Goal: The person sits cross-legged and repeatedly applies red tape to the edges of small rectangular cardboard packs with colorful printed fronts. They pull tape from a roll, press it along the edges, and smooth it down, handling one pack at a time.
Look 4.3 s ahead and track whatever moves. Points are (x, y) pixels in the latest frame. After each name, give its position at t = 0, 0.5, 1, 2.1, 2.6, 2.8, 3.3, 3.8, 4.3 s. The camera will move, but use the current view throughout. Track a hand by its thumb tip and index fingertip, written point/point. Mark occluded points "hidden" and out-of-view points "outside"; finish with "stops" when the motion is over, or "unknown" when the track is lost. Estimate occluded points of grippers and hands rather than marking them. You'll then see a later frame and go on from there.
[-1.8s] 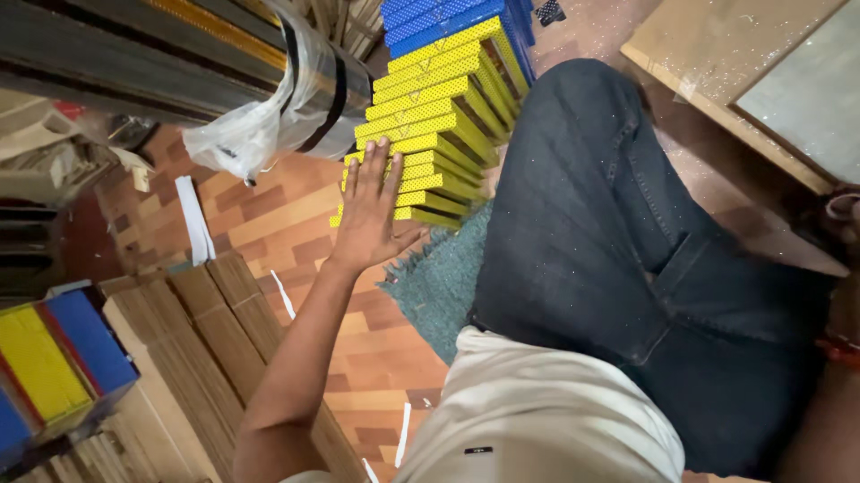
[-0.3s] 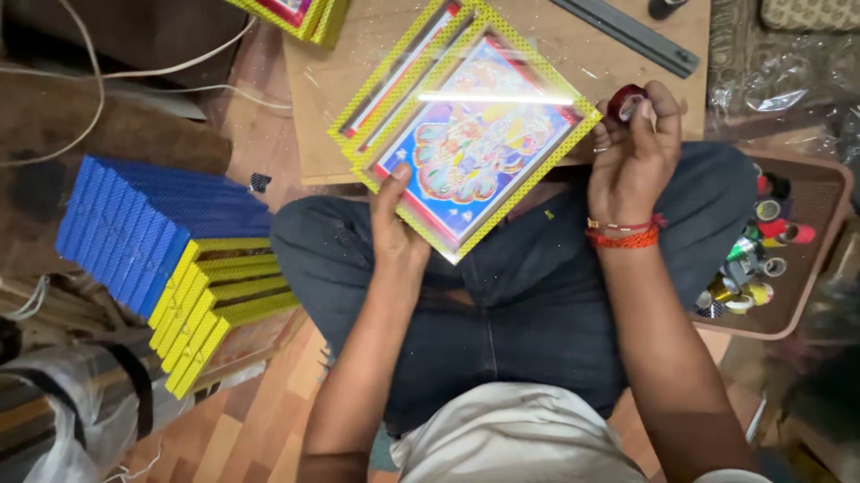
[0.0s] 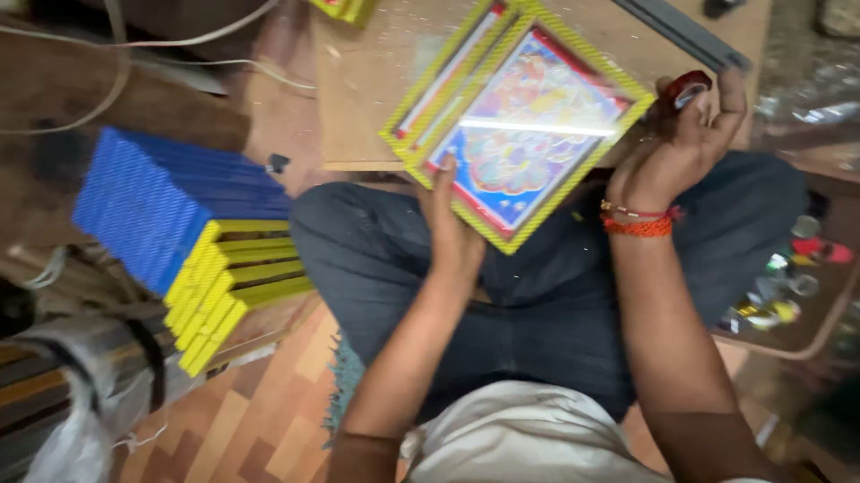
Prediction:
red tape roll: (688, 91) (603, 54) (506, 188) hidden hidden hidden (498, 217) stops
yellow-edged picture pack: (532, 130) (482, 96) (456, 114) (467, 102) (466, 108) (470, 104) (479, 108) (481, 106) (476, 111)
yellow-edged picture pack: (464, 91) (440, 199) (513, 134) stops
yellow-edged picture pack: (438, 78) (469, 215) (519, 146) stops
left hand: (453, 164)/(429, 141) (459, 181)/(390, 144) (428, 233)/(395, 195) (378, 140)/(375, 141) (376, 142)/(372, 145) (384, 138)/(368, 136) (413, 151)/(338, 115) (354, 133)/(320, 119) (350, 131)/(325, 106)
right hand: (702, 96)/(731, 71) (616, 65)/(652, 40) (516, 196)/(559, 162) (479, 210)/(474, 197) (480, 216)/(473, 199) (484, 217)/(473, 200) (482, 214)/(484, 202) (486, 214)/(500, 201) (488, 215)/(496, 203)

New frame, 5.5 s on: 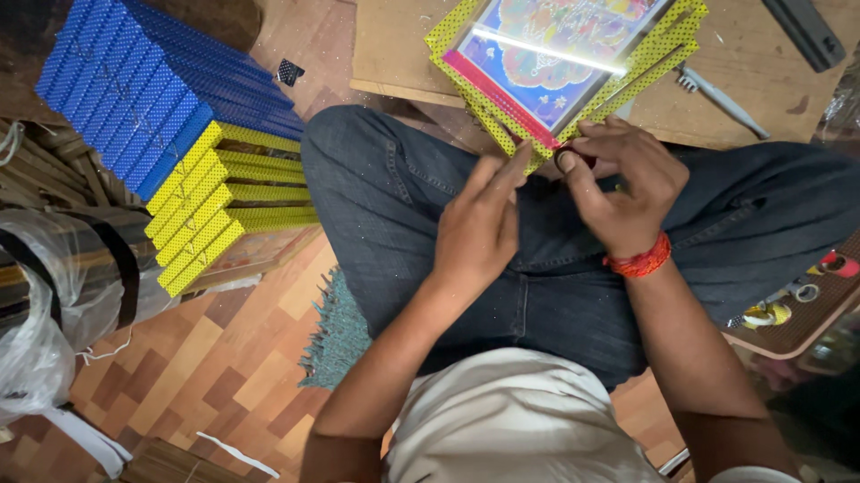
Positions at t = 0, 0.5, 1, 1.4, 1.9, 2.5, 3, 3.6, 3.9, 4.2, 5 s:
red tape roll: (570, 157) (594, 159) (619, 161) (584, 170) (555, 182) hidden hidden (549, 204) (547, 193) (554, 189) (570, 173)
yellow-edged picture pack: (558, 40) (554, 48) (551, 54) (553, 49) (547, 50) (547, 52) (549, 58) (553, 63) (547, 71) (547, 69) (529, 63)
left hand: (505, 200)/(527, 140) (506, 208)/(514, 174) (439, 100)/(432, 70) (513, 151)/(519, 130) (540, 164)/(540, 158) outside (453, 3)/outside (521, 127)/(468, 38) (527, 161)/(510, 85) (503, 192)/(535, 149) (490, 206)/(517, 157)

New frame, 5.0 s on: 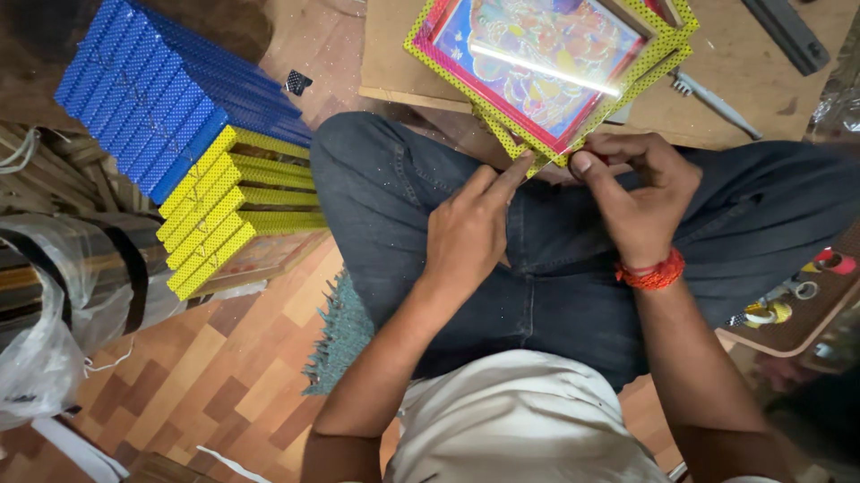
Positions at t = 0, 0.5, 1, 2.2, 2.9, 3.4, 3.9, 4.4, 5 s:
red tape roll: (580, 164) (575, 166) (574, 170) (561, 184) (563, 190) (559, 189) (555, 189) (552, 189) (550, 178)
yellow-edged picture pack: (540, 56) (533, 59) (526, 63) (555, 61) (555, 61) (550, 64) (556, 67) (560, 67) (563, 73)
left hand: (503, 197)/(530, 147) (522, 181)/(537, 123) (513, 194)/(539, 131) (428, 109)/(423, 83) (458, 93)/(450, 92) (449, 82)/(440, 73) (452, 64)/(396, 23) (546, 158)/(506, 81) (520, 190)/(541, 135)
right hand: (584, 156)/(601, 145) (570, 174)/(588, 162) (570, 168)/(585, 157) (569, 189)/(576, 163) (545, 184)/(552, 178) (540, 184)/(536, 167) (542, 181)/(539, 169) (541, 184)/(548, 178) (554, 184)/(558, 177)

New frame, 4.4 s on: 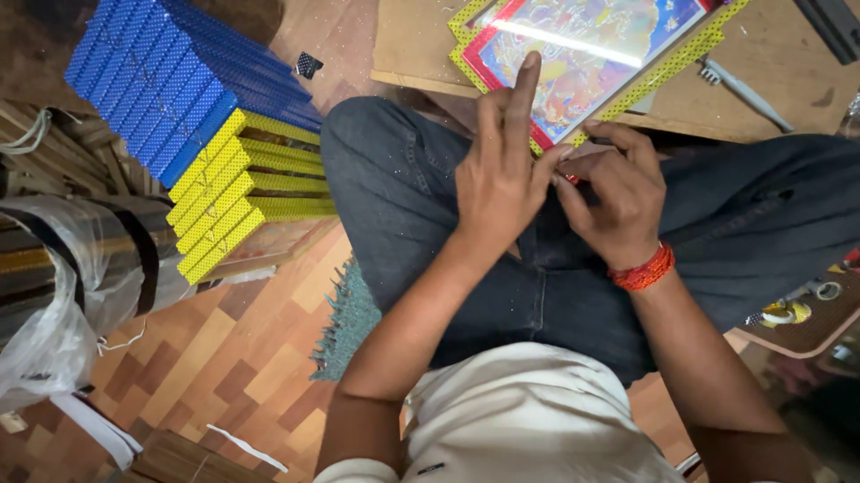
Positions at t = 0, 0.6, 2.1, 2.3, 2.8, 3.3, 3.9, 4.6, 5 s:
red tape roll: (570, 177) (569, 166) (634, 154) (604, 155) (586, 185) hidden hidden (569, 178) (577, 170)
left hand: (566, 145)/(528, 61) (537, 177)/(561, 120) (511, 113)/(486, 74) (576, 159)/(580, 135) (525, 80)/(520, 78) outside outside (571, 142)/(535, 48) (543, 163)/(565, 110)
right hand: (559, 172)/(567, 165) (572, 172)/(578, 165) (630, 157)/(653, 138) (605, 162)/(632, 156) (570, 175)/(588, 173) (545, 176)/(551, 161) (541, 183)/(547, 166) (551, 167)/(567, 163) (568, 166)/(583, 167)

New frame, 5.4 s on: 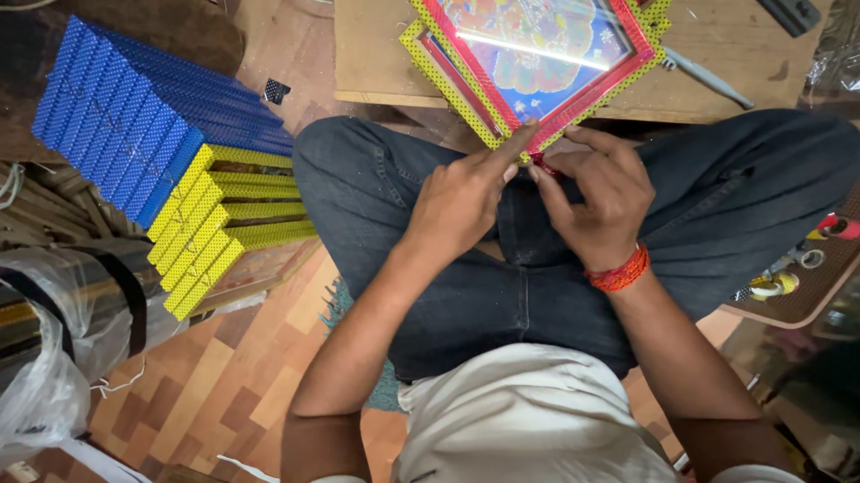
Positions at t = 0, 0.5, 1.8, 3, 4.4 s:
red tape roll: (544, 164) (548, 161) (577, 136) (563, 118) (519, 167)
yellow-edged picture pack: (535, 43) (533, 47) (491, 37) outside hidden
left hand: (506, 171)/(531, 118) (508, 174)/(531, 118) (386, 43)/(378, 32) outside (436, 77)/(427, 71)
right hand: (537, 165)/(551, 159) (542, 165)/(556, 151) (583, 131)/(592, 104) (569, 117)/(570, 95) (501, 165)/(504, 155)

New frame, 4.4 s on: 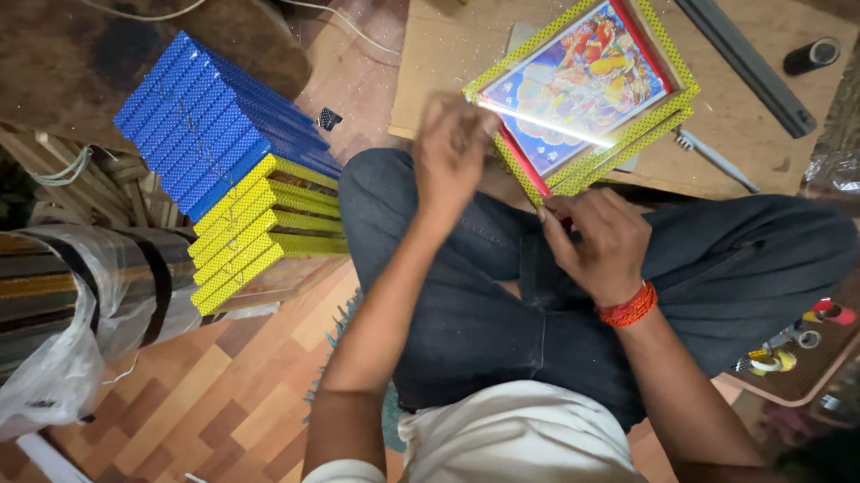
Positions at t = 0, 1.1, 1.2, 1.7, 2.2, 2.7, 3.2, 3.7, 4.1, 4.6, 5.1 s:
red tape roll: (562, 215) (548, 206) (552, 211) (561, 211) (565, 209) (583, 191) (673, 105) (603, 219) (590, 218) (602, 227) hidden
yellow-edged picture pack: (580, 94) (580, 90) (581, 91) (585, 101) (585, 106) (585, 104) (574, 101) (575, 110) stops
left hand: (495, 128)/(488, 122) (492, 98)/(451, 43) (483, 80)/(443, 29) (545, 180)/(520, 109) (529, 207)/(547, 162) (521, 215)/(536, 173) (508, 205)/(503, 182) (477, 108)/(471, 88) (574, 222)/(577, 212) (470, 84)/(463, 87) (475, 86)/(468, 88)
right hand: (545, 211)/(550, 203) (538, 206)/(537, 188) (538, 206)/(539, 189) (541, 207)/(553, 197) (554, 205)/(560, 194) (594, 182)/(604, 172) (685, 103)/(698, 94) (603, 223)/(612, 197) (592, 228)/(606, 225) (588, 220)/(596, 212) (582, 220)/(582, 209)

